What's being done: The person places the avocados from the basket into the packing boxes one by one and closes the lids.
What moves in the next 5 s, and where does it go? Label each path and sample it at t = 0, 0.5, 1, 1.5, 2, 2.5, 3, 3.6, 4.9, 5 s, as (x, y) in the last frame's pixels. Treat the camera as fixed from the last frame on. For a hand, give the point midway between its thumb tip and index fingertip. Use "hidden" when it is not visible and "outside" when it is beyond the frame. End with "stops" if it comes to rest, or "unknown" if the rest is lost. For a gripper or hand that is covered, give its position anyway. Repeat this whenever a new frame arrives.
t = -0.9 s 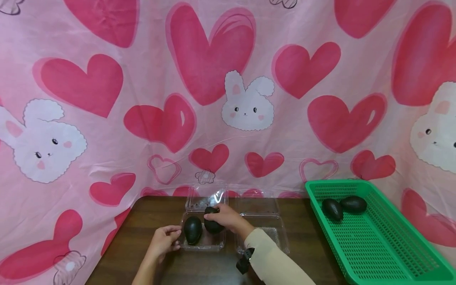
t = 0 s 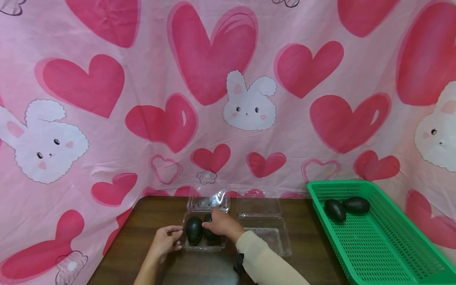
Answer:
right hand: (206, 222) (208, 222) (209, 225) (211, 219) (223, 205) (228, 199) (226, 198) (227, 192) (223, 189) (222, 191)

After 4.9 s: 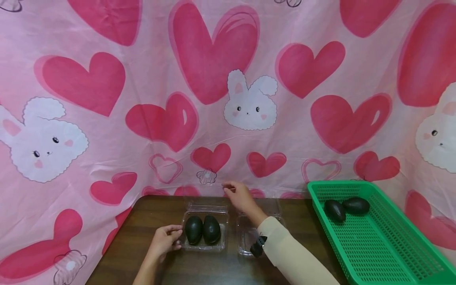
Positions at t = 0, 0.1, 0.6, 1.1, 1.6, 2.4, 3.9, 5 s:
clear plastic clamshell box: (205, 220) (205, 221) (204, 224) (204, 227) (204, 229) (204, 230) (205, 228) (204, 226)
right hand: (223, 188) (223, 190) (220, 201) (220, 214) (219, 228) (218, 241) (223, 236) (223, 230)

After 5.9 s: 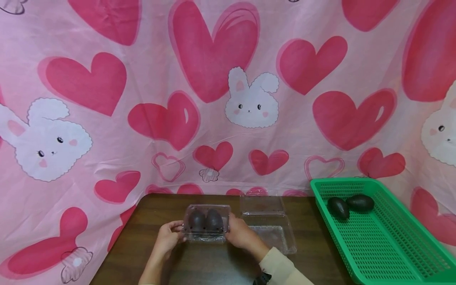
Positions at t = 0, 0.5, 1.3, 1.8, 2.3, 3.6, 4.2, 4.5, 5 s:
left hand: (181, 232) (178, 224) (210, 219) (229, 226) (240, 234) (245, 236) (246, 236) stops
right hand: (226, 229) (229, 230) (266, 224) (292, 219) (315, 205) (346, 190) (342, 199) (340, 202) (339, 204)

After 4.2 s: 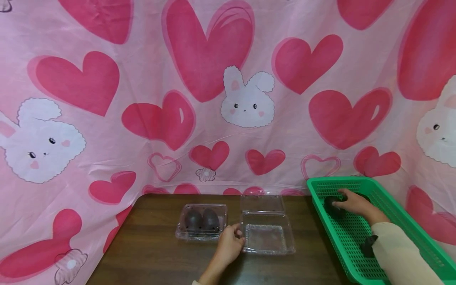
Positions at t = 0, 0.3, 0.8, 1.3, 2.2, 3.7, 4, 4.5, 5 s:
dark avocado: (333, 207) (334, 206) (334, 206) (334, 207) (333, 206) (336, 201) (334, 197) (329, 196) (318, 200)
right hand: (339, 198) (337, 201) (335, 203) (334, 205) (333, 206) (337, 199) (335, 195) (329, 194) (316, 197)

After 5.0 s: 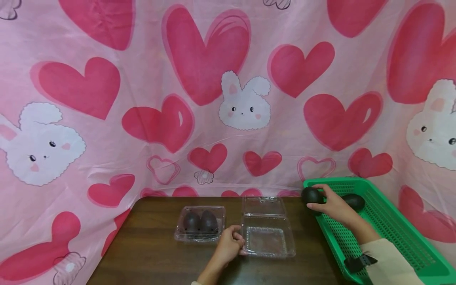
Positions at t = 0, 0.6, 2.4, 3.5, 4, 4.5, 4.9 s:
dark avocado: (313, 199) (297, 205) (260, 227) (256, 231) stops
right hand: (312, 197) (296, 204) (259, 228) (256, 232) (257, 231) (260, 231) (265, 226)

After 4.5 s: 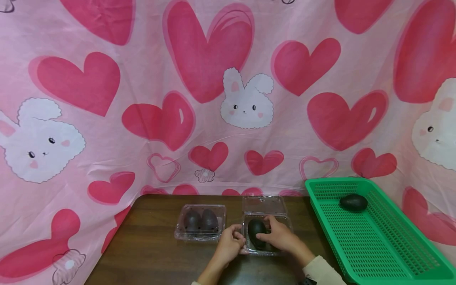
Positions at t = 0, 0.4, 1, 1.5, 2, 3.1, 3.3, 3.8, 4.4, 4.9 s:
right hand: (261, 231) (266, 226) (276, 214) (285, 205) (300, 197) (337, 196) (342, 198) (348, 201) (350, 204) (351, 203)

